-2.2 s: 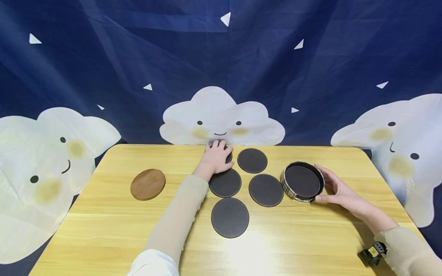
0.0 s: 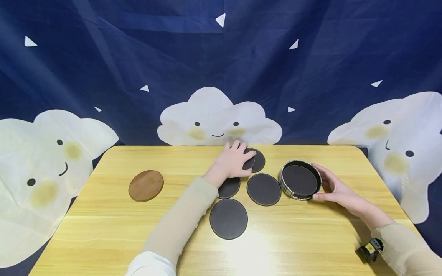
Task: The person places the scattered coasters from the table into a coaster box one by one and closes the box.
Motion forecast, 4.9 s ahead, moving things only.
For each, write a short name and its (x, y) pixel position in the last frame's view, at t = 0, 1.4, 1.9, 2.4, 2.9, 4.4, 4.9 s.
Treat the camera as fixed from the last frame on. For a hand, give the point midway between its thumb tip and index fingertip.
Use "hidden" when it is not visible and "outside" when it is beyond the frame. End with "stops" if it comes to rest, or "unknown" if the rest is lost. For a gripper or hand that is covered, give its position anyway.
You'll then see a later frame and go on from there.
dark round leather coaster: (240, 160) (292, 172) (300, 177) stops
left hand: (253, 162) (305, 179) (313, 183) (314, 185) (314, 187) (306, 180) (290, 174)

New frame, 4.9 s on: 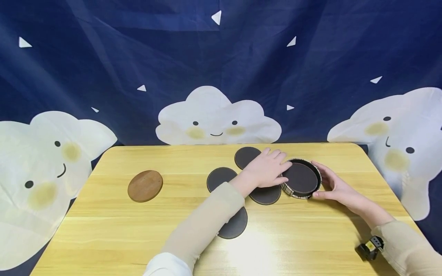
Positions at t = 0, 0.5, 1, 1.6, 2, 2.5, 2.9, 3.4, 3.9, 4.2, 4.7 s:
dark round leather coaster: (223, 182) (223, 182) (223, 182) (223, 182) (224, 183) (223, 184) (223, 183) (224, 180) (234, 177) (245, 173) (263, 171)
left hand: (289, 172) (268, 170) (253, 174) (240, 183) (238, 185) (238, 186) (237, 186) (238, 183) (248, 180) (258, 177) (277, 176)

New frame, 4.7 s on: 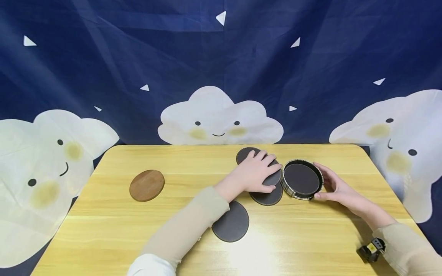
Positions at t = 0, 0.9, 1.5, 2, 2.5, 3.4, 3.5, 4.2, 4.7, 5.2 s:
dark round leather coaster: (265, 172) (294, 174) (303, 176) stops
left hand: (279, 177) (308, 181) (317, 184) (318, 183) (317, 184) (307, 177) (304, 175) (283, 163) (270, 160) (265, 161)

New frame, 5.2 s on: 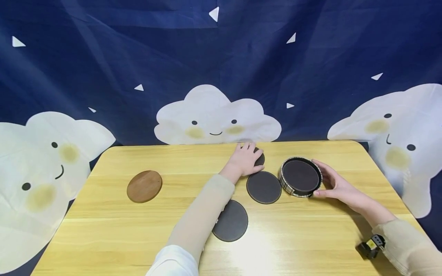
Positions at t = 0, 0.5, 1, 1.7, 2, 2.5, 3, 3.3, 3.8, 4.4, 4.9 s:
dark round leather coaster: (249, 158) (249, 158) (249, 158) (261, 156) (270, 159) (280, 163) (291, 168) (297, 173) (301, 175) stops
left hand: (263, 159) (261, 159) (261, 160) (273, 159) (282, 161) (293, 167) (304, 173) (309, 177) (313, 180) stops

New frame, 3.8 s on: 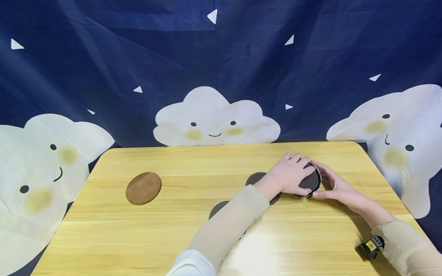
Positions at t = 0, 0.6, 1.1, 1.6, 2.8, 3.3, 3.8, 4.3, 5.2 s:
left hand: (312, 181) (314, 182) (314, 182) (308, 180) (285, 182) (275, 194) (275, 198) (274, 197) (271, 196)

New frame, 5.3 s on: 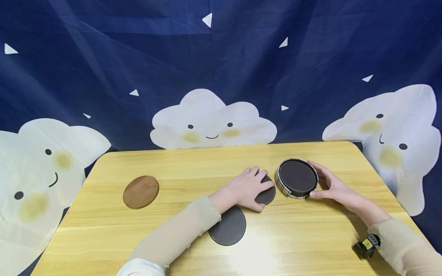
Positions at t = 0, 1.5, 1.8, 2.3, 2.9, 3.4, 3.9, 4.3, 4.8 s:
dark round leather coaster: (258, 189) (274, 177) (281, 177) (289, 175) (298, 175) stops
left hand: (268, 196) (285, 183) (291, 184) (300, 182) (307, 181) stops

